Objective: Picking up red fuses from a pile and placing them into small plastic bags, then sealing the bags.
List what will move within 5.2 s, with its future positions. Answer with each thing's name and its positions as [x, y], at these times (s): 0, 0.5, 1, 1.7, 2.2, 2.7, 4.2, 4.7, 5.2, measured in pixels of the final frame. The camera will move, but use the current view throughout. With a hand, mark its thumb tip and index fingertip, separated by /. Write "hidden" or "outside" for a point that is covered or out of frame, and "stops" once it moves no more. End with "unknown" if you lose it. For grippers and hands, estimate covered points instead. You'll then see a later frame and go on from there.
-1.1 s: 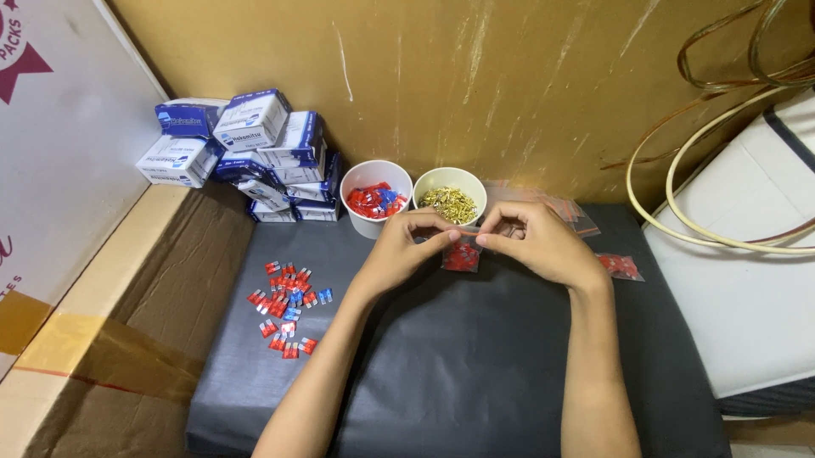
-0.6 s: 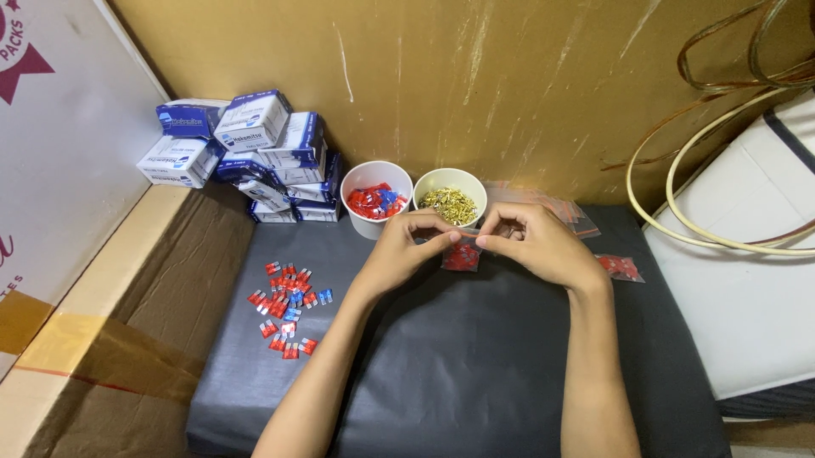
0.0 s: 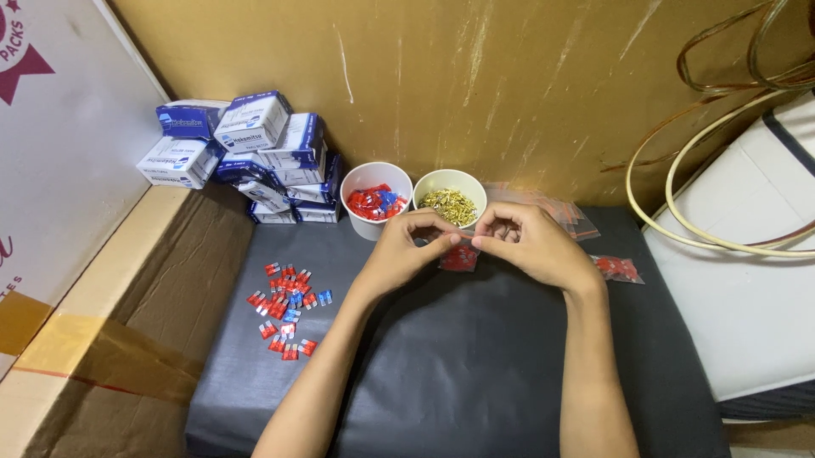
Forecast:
small clear zip bag of red fuses: [458, 254] [456, 256] [457, 257] [460, 252] [452, 251] [448, 249] [450, 245] [450, 254] [551, 269]
left hand: [461, 239]/[464, 235] [462, 241]/[462, 235] [463, 242]/[465, 238] [453, 246]/[453, 237] [449, 241]/[448, 236] [447, 249]/[449, 236] [460, 259]/[457, 242] [452, 251]/[451, 238] [545, 280]/[539, 269]
right hand: [470, 243]/[476, 240] [465, 246]/[469, 240] [464, 245]/[471, 244] [466, 236]/[466, 234] [457, 253]/[456, 241] [454, 254]/[453, 241] [452, 252]/[448, 235] [459, 270]/[456, 248] [563, 262]/[557, 257]

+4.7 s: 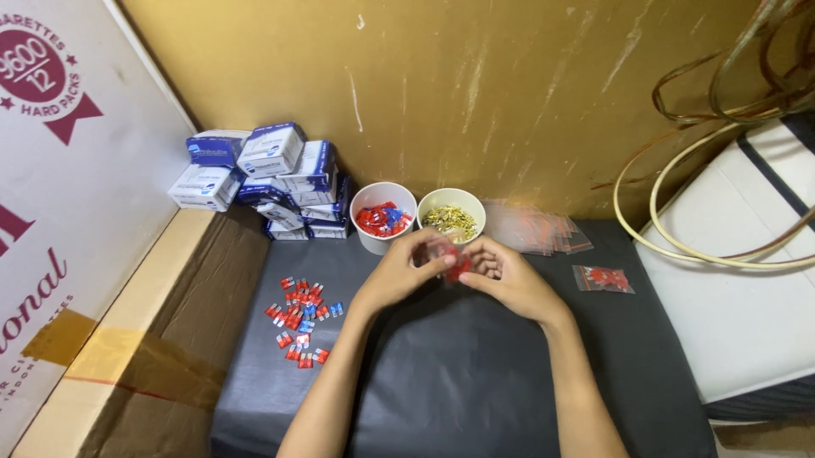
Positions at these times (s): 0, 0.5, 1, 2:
small clear zip bag of red fuses: [452, 263] [546, 276] [611, 308] [609, 305]
left hand: [454, 261]/[453, 249] [540, 287]/[535, 277] [585, 298]/[587, 276] [578, 300]/[587, 282]
right hand: [461, 278]/[458, 258] [557, 269]/[552, 265] [627, 300]/[629, 297] [624, 307]/[632, 299]

